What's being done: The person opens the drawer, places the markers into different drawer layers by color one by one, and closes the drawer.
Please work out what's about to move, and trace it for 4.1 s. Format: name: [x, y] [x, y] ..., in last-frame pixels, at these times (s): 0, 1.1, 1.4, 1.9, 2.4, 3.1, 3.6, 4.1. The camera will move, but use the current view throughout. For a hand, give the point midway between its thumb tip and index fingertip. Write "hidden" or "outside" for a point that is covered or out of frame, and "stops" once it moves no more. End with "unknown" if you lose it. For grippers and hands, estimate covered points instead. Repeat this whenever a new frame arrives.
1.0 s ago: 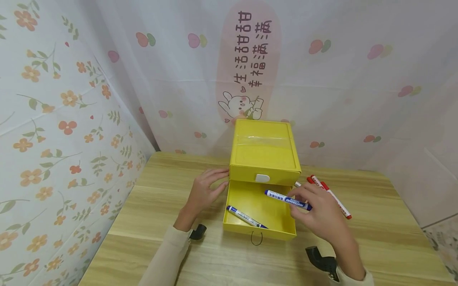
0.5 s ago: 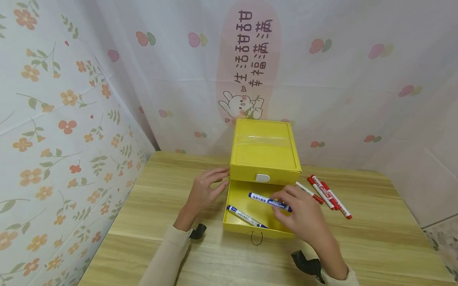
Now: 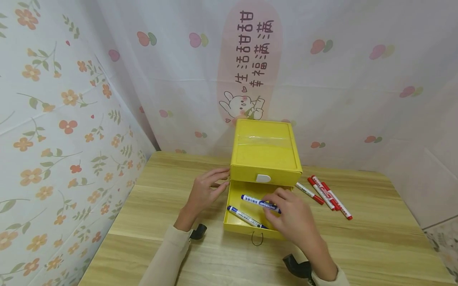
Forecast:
blue-capped white marker: [260, 203] [251, 208] [249, 210] [248, 212] [247, 214] [252, 212] stops
right hand: [267, 207] [255, 210] [253, 213] [252, 214] [253, 214] [266, 208] [271, 229] [266, 248]

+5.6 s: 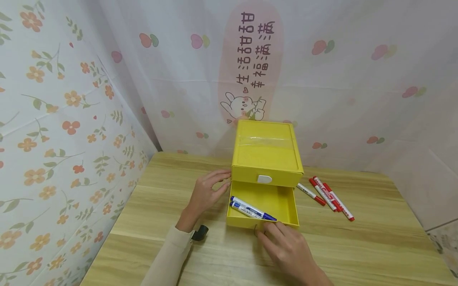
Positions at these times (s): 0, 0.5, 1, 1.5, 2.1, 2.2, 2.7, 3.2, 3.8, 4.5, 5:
yellow drawer with wire loop handle: [263, 208] [262, 204] [264, 200] [264, 198] [262, 194] [262, 194] [262, 190] stops
left hand: [233, 180] [233, 180] [233, 181] [231, 183] [234, 185] [233, 185] [233, 185] [235, 184] [235, 184] [234, 192] [234, 193]
right hand: [261, 237] [261, 228] [262, 221] [263, 212] [262, 204] [262, 202] [264, 199] [264, 198] [269, 204] stops

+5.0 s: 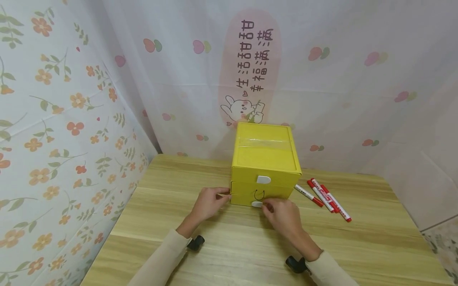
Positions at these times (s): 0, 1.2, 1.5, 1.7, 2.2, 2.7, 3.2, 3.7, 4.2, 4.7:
yellow drawer with white handle: [258, 202] [257, 204] [258, 207] [258, 208] [258, 213] [258, 215] [258, 219] [258, 223] stops
right hand: [266, 207] [265, 209] [266, 213] [266, 217] [265, 226] [266, 232] [266, 240] [266, 250] [266, 251] [286, 221]

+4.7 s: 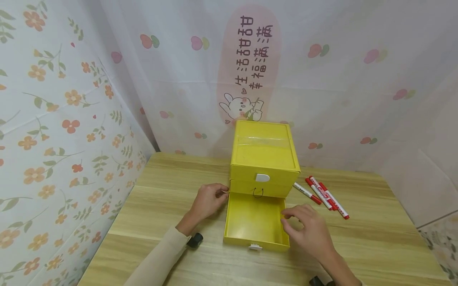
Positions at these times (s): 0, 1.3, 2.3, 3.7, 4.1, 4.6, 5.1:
red-capped white marker: [307, 194] [305, 192] [305, 191] [309, 191] [310, 197] [311, 209] [307, 214]
right hand: [285, 220] [302, 186] [304, 191] [307, 190] [311, 198] [314, 211] [309, 218]

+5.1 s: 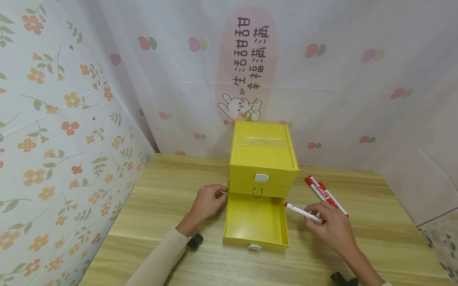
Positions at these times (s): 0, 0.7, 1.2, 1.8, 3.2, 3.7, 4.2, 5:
red-capped white marker: [306, 214] [280, 215] [265, 217] [255, 217] [248, 228] [246, 231] stops
right hand: [308, 217] [284, 217] [267, 220] [258, 219] [250, 232] [252, 231] [266, 230] [303, 207]

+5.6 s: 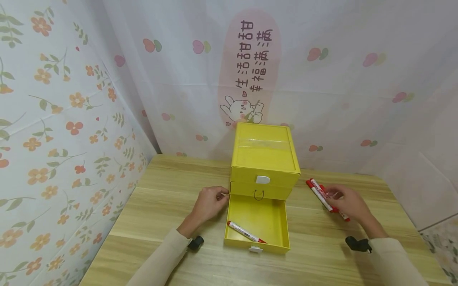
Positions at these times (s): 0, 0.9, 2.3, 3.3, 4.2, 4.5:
red-capped white marker: [333, 202] [335, 203] [338, 198] [328, 199] [320, 210] [311, 212]
right hand: [328, 196] [340, 203] [344, 204] [333, 204] [329, 216] [321, 218]

